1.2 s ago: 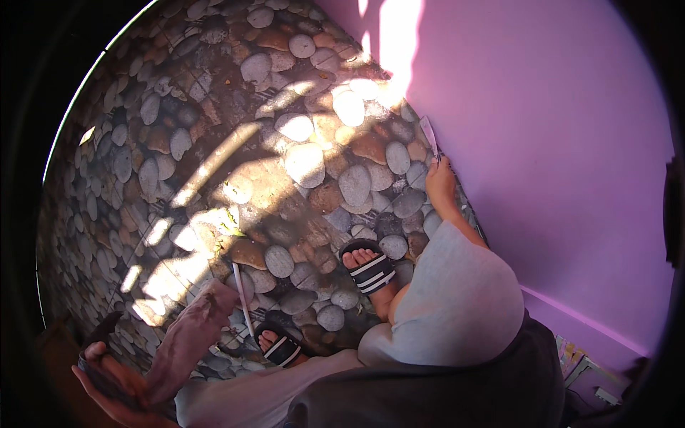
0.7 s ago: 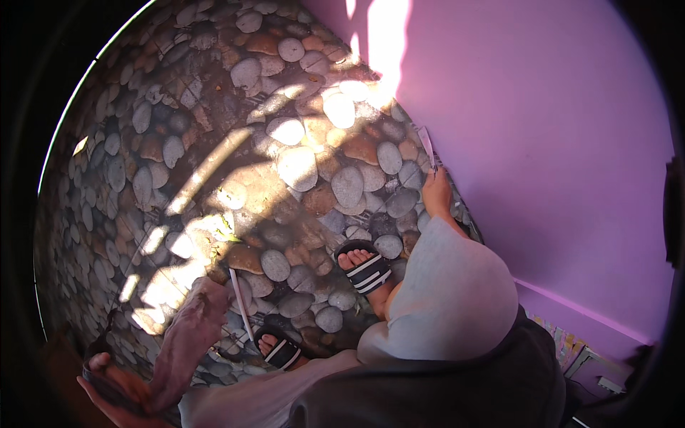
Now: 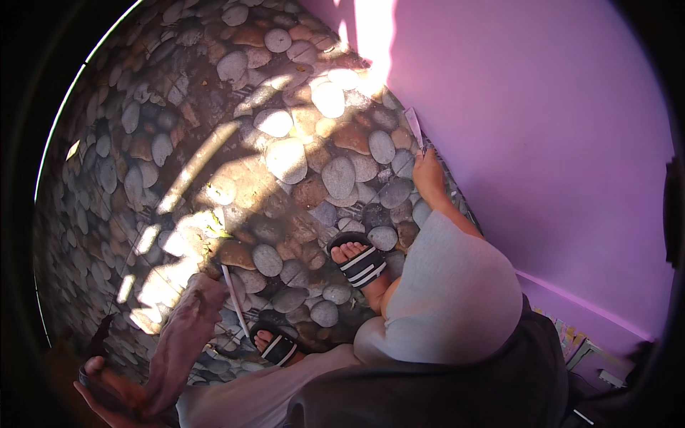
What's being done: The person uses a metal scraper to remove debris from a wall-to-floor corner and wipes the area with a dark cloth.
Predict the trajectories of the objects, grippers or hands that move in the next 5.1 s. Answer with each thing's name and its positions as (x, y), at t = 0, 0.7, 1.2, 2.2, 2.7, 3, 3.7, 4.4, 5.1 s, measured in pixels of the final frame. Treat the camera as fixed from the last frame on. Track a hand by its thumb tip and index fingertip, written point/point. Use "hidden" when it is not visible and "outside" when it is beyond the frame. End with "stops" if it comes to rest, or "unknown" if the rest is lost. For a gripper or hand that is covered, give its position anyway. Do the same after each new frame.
metal scraper: (415, 128) (389, 93) (387, 98) (381, 99) (383, 97) (387, 105) (376, 113) (374, 100) (377, 95)
dark cloth: (173, 348) (171, 350) (171, 340) (170, 347) (169, 351) (171, 350) (140, 376) (127, 388) (121, 374)
left hand: (76, 384)/(102, 356) (80, 380)/(93, 362) (80, 371)/(93, 352) (79, 370)/(96, 345) (80, 374)/(97, 350) (78, 372)/(93, 348) (81, 372)/(118, 354) (95, 368)/(139, 356) (106, 367)/(151, 356)
right hand: (423, 156)/(429, 160) (392, 109)/(401, 109) (398, 128)/(399, 105) (394, 118)/(392, 114) (397, 120)/(393, 117) (398, 127)/(394, 121) (388, 126)/(384, 112) (381, 117)/(378, 104) (382, 109)/(380, 98)

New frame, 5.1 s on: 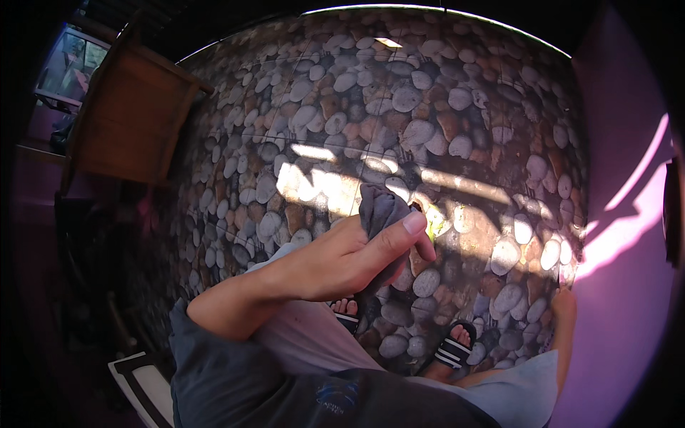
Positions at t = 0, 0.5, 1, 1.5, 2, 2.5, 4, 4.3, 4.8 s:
metal scraper: (564, 279) (570, 273) (559, 282) (550, 291) (565, 285) (574, 265) (540, 345) (542, 345) (568, 275)
dark cloth: (382, 221) (401, 225) (372, 222) (387, 268) (392, 261) (398, 263) (385, 273) (390, 277) (380, 268)
left hand: (420, 214)/(430, 256) (440, 227)/(438, 268) (411, 215)/(420, 257) (345, 185)/(370, 237) (344, 174)/(366, 224) (360, 162)/(372, 201) (363, 182)/(369, 213) (367, 192)/(368, 220) (334, 183)/(352, 222)
right hand: (558, 289)/(562, 282) (560, 285)/(563, 276) (555, 292)/(559, 283) (546, 303)/(549, 298) (562, 296)/(565, 290) (565, 279)/(565, 276) (530, 361)/(537, 351) (536, 361)/(540, 353) (562, 290)/(565, 282)

